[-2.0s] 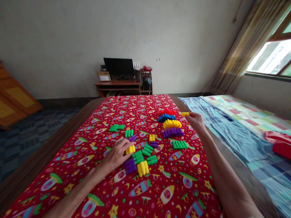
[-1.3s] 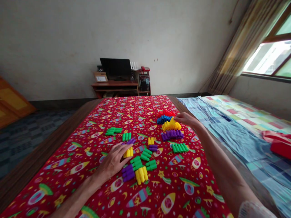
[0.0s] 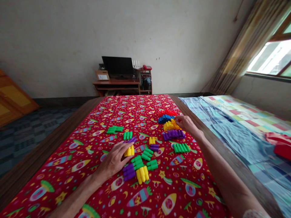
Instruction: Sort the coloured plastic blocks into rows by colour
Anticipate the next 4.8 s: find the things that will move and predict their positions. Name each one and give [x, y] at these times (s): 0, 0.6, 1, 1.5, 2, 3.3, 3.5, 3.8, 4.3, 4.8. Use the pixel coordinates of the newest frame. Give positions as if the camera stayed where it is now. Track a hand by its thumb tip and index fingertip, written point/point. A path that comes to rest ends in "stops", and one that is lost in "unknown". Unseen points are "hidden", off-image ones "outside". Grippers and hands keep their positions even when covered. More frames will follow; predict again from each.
yellow plastic block: [174, 123] [179, 124] [181, 126] [177, 123] stops
yellow plastic block: [130, 151] [130, 152] [130, 152] [130, 152] [144, 131] [161, 128] [162, 128] [161, 126] [164, 126] [164, 126]
left hand: [132, 155]/[133, 143] [132, 155]/[134, 144] [131, 155]/[134, 144] [131, 155]/[134, 144] [147, 135]/[146, 128] [161, 130]/[161, 124] [160, 132]/[162, 127] [160, 130]/[161, 125] [162, 131]/[163, 124] [151, 145]/[155, 139]
right hand: [177, 122]/[173, 121] [180, 122]/[177, 125] [179, 122]/[177, 125] [175, 124]/[171, 119] [177, 124]/[173, 120] [176, 123]/[173, 124] stops

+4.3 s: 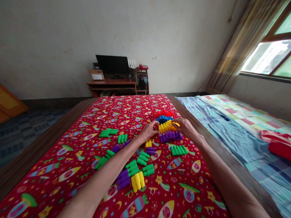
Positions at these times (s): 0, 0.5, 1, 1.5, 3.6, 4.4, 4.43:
yellow plastic block: [148, 144] [149, 143] [147, 142] [153, 141] hidden [154, 129] [154, 129]
yellow plastic block: [137, 182] [137, 182] [137, 182] [137, 182] [149, 139] [143, 147] [144, 146]
left hand: [159, 133]/[160, 125] [147, 148]/[152, 141] [149, 148]/[151, 143] [150, 146]/[150, 132] [145, 137]/[149, 146] [146, 138]/[147, 142] [146, 137]/[148, 142]
right hand: [172, 124]/[170, 124] [172, 121]/[170, 125] [151, 146]/[145, 140] [154, 143]/[148, 137] [147, 146]/[141, 134] [146, 154]/[141, 148] [145, 154]/[141, 148]

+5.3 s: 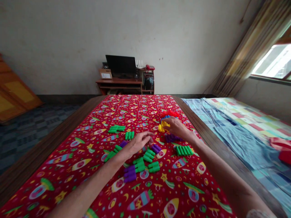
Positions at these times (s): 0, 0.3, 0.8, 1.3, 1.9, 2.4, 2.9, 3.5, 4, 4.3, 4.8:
purple plastic block: [156, 148] [156, 148] [156, 148] [156, 148] hidden hidden [155, 151] [154, 152] [155, 145] [160, 139] [164, 138]
green plastic block: [139, 165] [139, 165] [139, 165] [139, 165] [139, 165] [140, 166] [134, 160] stops
left hand: [154, 137]/[155, 137] [152, 137]/[155, 138] [143, 130]/[146, 131] [138, 142]/[143, 137] [140, 158]/[145, 148] [142, 160]/[145, 153] [133, 155]/[141, 151] [133, 155]/[141, 152] stops
right hand: [164, 127]/[161, 123] [166, 128]/[164, 125] [171, 121]/[170, 125] [145, 166]/[141, 161] [154, 151]/[153, 151] [155, 154]/[155, 156] [157, 157]/[151, 152] [154, 157]/[154, 154] [158, 149]/[158, 147] [161, 142]/[162, 143] [146, 162]/[146, 154]

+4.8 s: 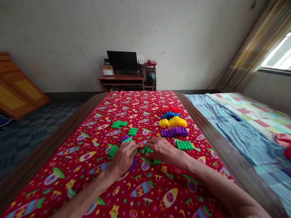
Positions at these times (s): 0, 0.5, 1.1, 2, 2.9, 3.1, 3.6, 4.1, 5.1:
green plastic block: [147, 150] [159, 149] [171, 147] [172, 147] hidden hidden hidden hidden hidden
green plastic block: [135, 152] [134, 153] [132, 154] [141, 156] [172, 144] [174, 146] hidden hidden hidden
green plastic block: [157, 161] [157, 161] [157, 161] [157, 161] [157, 161] [157, 161] [157, 161] [168, 154] [170, 150]
purple plastic block: [133, 165] [133, 165] [133, 165] [134, 166] [139, 156] [142, 157] [144, 156] [140, 157] [139, 158]
left hand: [135, 150]/[141, 148] [137, 151]/[141, 148] [135, 153]/[138, 148] [141, 150]/[141, 138] [146, 156]/[147, 143] [146, 160]/[149, 147] [147, 159]/[147, 143] [142, 159]/[147, 150] [142, 156]/[146, 149]

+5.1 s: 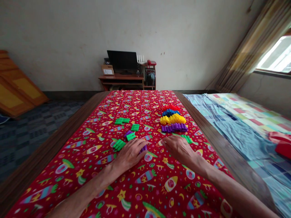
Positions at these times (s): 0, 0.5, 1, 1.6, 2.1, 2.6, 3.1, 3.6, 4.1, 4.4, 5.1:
green plastic block: [131, 137] [132, 137] [144, 137] [150, 140] [155, 143] [170, 140] hidden hidden hidden [169, 141] hidden
green plastic block: [135, 127] [135, 127] [135, 127] [135, 127] [135, 127] [135, 127] [135, 127] [135, 127] [140, 131] [171, 125] [183, 135]
green plastic block: [119, 145] [119, 145] [119, 145] [119, 145] [119, 145] [119, 145] [119, 145] [120, 146] [121, 139] [137, 142] [176, 136]
left hand: [145, 149]/[148, 142] [131, 138]/[135, 138] [142, 138]/[145, 145] [149, 146]/[147, 147] [149, 146]/[150, 153] [155, 160]/[158, 164] [153, 159]/[156, 162] [125, 136]/[125, 133] [125, 138]/[127, 134] [143, 141]/[142, 136] [180, 140]/[178, 131]
right hand: [165, 143]/[167, 148] [137, 140]/[134, 138] [148, 142]/[143, 136] [149, 149]/[144, 144] [156, 146]/[150, 140] [169, 142]/[165, 140] [165, 143]/[163, 144] [145, 129]/[143, 133] [141, 134]/[138, 130] [170, 130]/[167, 119] [182, 140]/[181, 139]

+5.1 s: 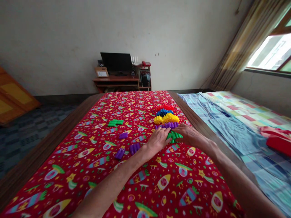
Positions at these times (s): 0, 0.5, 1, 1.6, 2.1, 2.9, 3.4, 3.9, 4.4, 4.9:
green plastic block: [169, 136] [166, 139] [167, 139] [162, 139] [162, 139] [162, 139] [162, 139] hidden hidden hidden
pair of green plastic blocks: [115, 123] [115, 123] [115, 123] [118, 122] [120, 121] [154, 137] [153, 137] [160, 134] [161, 139] [161, 139]
left hand: [172, 139]/[171, 130] [164, 142]/[171, 133] [163, 141]/[171, 131] [126, 116]/[126, 112] [125, 121]/[125, 119] [156, 140]/[157, 131] [153, 134]/[155, 132] [160, 131]/[160, 127] [157, 126]/[160, 122] [144, 122]/[149, 120]
right hand: [175, 139]/[174, 138] [174, 140]/[171, 138] [173, 141]/[171, 137] [138, 162]/[142, 165] [127, 162]/[129, 162] [185, 132]/[184, 134] [184, 136]/[182, 139] [178, 140]/[175, 133] [181, 139]/[178, 128] [182, 137]/[178, 129]

